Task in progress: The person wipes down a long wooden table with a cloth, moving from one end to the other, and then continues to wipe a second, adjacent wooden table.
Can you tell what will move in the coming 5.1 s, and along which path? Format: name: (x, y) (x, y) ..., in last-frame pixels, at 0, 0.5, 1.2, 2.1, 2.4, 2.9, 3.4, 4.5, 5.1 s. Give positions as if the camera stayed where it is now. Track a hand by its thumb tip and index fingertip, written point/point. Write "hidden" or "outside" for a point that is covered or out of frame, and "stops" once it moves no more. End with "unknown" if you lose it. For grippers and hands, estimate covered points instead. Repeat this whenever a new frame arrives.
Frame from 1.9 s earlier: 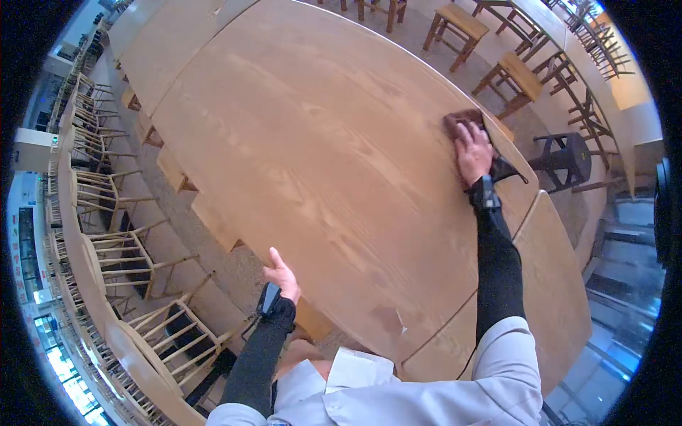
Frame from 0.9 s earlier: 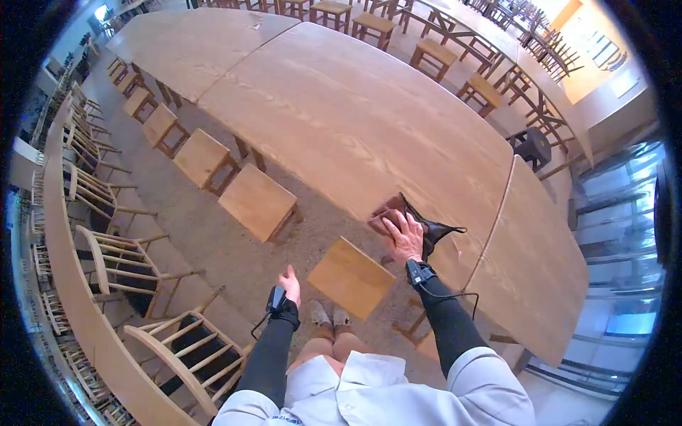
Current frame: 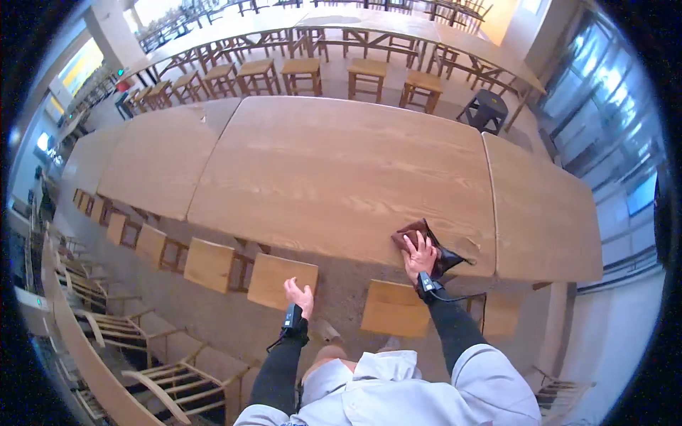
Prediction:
dark brown cleaning cloth: (425, 246) (409, 247) (418, 153) (411, 128) (390, 182) (375, 244) (375, 155) (365, 157) (324, 225)
left hand: (307, 286)/(295, 278) (314, 248)/(306, 237) (305, 230)/(297, 211) (306, 229)/(297, 212) (306, 225)/(298, 209) (306, 224)/(297, 209) (306, 229)/(297, 211) (307, 224)/(298, 209) (267, 219)/(258, 208)
right hand: (402, 253)/(404, 238) (386, 256)/(387, 240) (399, 156)/(401, 143) (394, 133)/(395, 122) (372, 194)/(370, 179) (361, 259)/(351, 244) (363, 168)/(358, 157) (353, 168)/(350, 154) (312, 243)/(304, 230)

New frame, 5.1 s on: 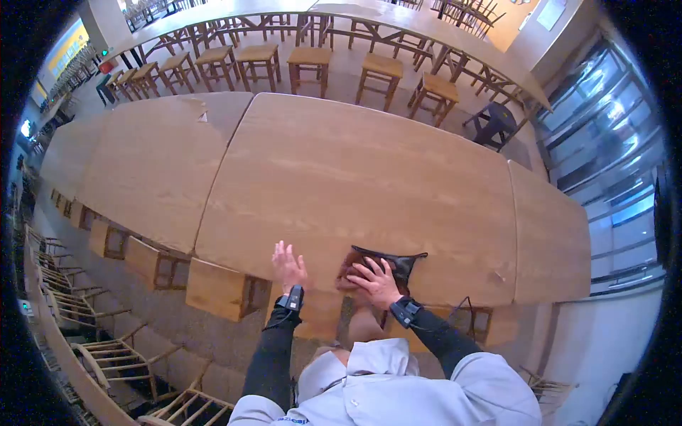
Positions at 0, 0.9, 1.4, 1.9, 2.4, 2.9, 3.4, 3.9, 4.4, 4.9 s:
dark brown cleaning cloth: (373, 269) (404, 126) (365, 153) (338, 268) (352, 205) (366, 115) (379, 119) (335, 231) (303, 238) (295, 227)
left hand: (301, 257)/(289, 244) (290, 256)/(277, 240) (291, 253)/(278, 239) (294, 250)/(282, 238) (286, 251)/(275, 238) (283, 254)/(273, 240) (284, 252)/(273, 239) (283, 246)/(275, 236) (281, 250)/(271, 237) (236, 249)/(227, 239)
right hand: (359, 287)/(351, 275) (392, 120)/(392, 111) (357, 165)/(351, 153) (333, 287)/(317, 277) (345, 222)/(334, 213) (354, 118)/(350, 107) (369, 119)/(369, 108) (330, 243)/(320, 231) (296, 257)/(282, 247) (284, 242)/(275, 230)

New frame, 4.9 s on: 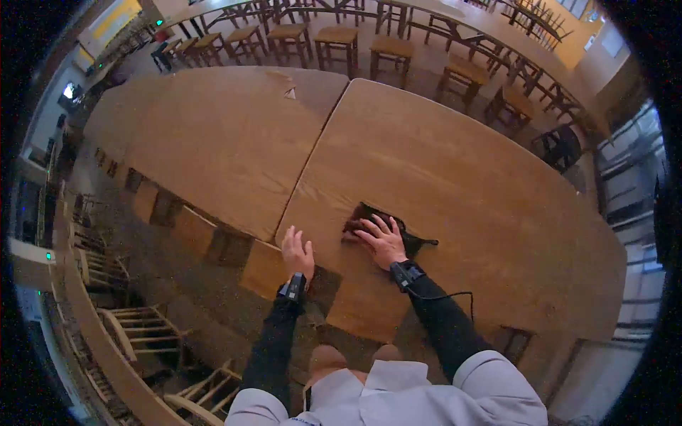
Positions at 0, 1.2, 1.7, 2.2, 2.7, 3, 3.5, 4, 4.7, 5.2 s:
dark brown cleaning cloth: (379, 230) (374, 226) (382, 216) (417, 137) (438, 107) (418, 118) (326, 246) (342, 181) (379, 89) (334, 144)
left hand: (310, 243)/(302, 231) (287, 217)/(281, 202) (285, 223)/(280, 208) (282, 229)/(277, 211) (281, 232)/(276, 214) (283, 228)/(279, 209) (285, 225)/(280, 208) (282, 228)/(280, 208) (282, 230)/(282, 211) (280, 224)/(276, 205)
right hand: (365, 243)/(358, 231) (366, 240)/(354, 225) (373, 229)/(363, 214) (407, 148)/(401, 134) (425, 100)/(426, 93) (408, 127)/(404, 109) (317, 257)/(302, 243) (333, 194)/(323, 180) (369, 87)/(365, 76) (321, 157)/(313, 145)

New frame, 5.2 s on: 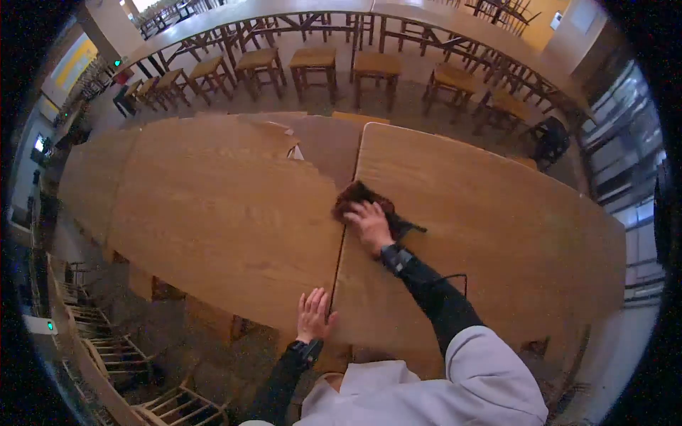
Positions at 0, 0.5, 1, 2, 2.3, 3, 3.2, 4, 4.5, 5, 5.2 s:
dark brown cleaning cloth: (369, 210) (360, 325) (489, 304) (411, 170) (383, 253) (302, 293) (301, 282) (335, 297) (388, 284) (413, 228) (415, 183)
left hand: (336, 312)/(326, 293) (328, 305)/(313, 287) (328, 308)/(317, 290) (334, 313)/(323, 294) (328, 312)/(321, 294) (259, 370)/(250, 359) (270, 382)/(261, 374) (267, 366)/(261, 361) (272, 338)/(262, 331) (309, 265)/(299, 256) (309, 250)/(299, 241)
right hand: (357, 227)/(346, 214) (348, 338)/(339, 331) (477, 306)/(483, 296) (401, 176)/(395, 165) (368, 265)/(363, 252) (297, 303)/(283, 293) (299, 292)/(286, 282) (327, 303)/(319, 291) (378, 288)/(378, 275) (402, 234)/(400, 221) (405, 188)/(403, 174)

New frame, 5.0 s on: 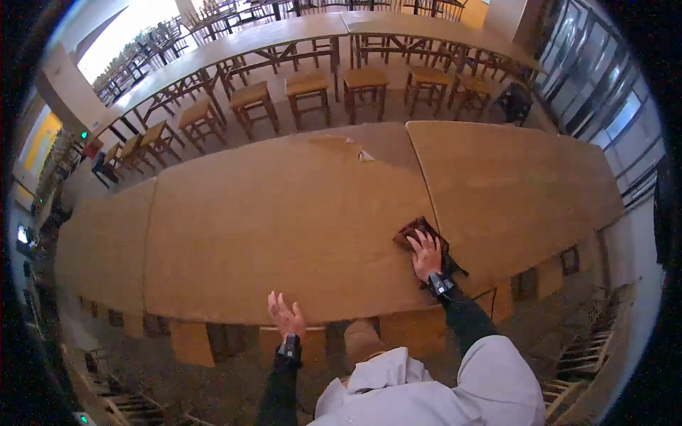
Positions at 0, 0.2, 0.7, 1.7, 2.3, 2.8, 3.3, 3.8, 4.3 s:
dark brown cleaning cloth: (424, 245) (418, 186) (366, 119) (359, 238) (338, 131) (342, 152) (368, 287) (392, 215) (403, 187)
left hand: (290, 307)/(275, 296) (289, 288)/(274, 277) (249, 283)/(237, 274) (287, 288)/(272, 276) stops
right hand: (410, 255)/(406, 238) (407, 195)/(401, 176) (348, 123)/(345, 112) (355, 250)/(342, 239) (330, 138)/(320, 128) (336, 162)/(327, 153) (363, 302)/(351, 289) (384, 226)/(376, 210) (394, 195)/(391, 179)

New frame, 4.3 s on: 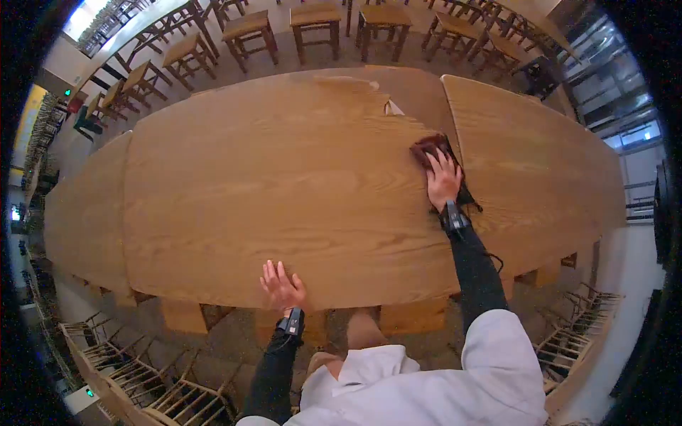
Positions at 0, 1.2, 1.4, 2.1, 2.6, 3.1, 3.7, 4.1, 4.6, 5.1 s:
dark brown cleaning cloth: (441, 166) (294, 288) (353, 252) (347, 88) (304, 232) (307, 295) (295, 105) (298, 77) (239, 225) (257, 295)
left hand: (293, 275)/(278, 262) (231, 293)/(237, 292) (224, 294)/(234, 299) (222, 297)/(230, 308) (248, 296)/(237, 292) (245, 286)/(243, 290) (242, 305)/(241, 311) (228, 301)/(238, 311) (235, 293)/(243, 298) (218, 310)/(234, 300)
right hand: (428, 173)/(429, 154) (293, 309)/(279, 300) (355, 270)/(338, 265) (348, 97)/(331, 83) (309, 249)/(292, 243) (313, 310)/(295, 305) (297, 118)/(283, 107) (292, 81)/(281, 70) (249, 243)/(234, 239) (269, 312)/(251, 311)

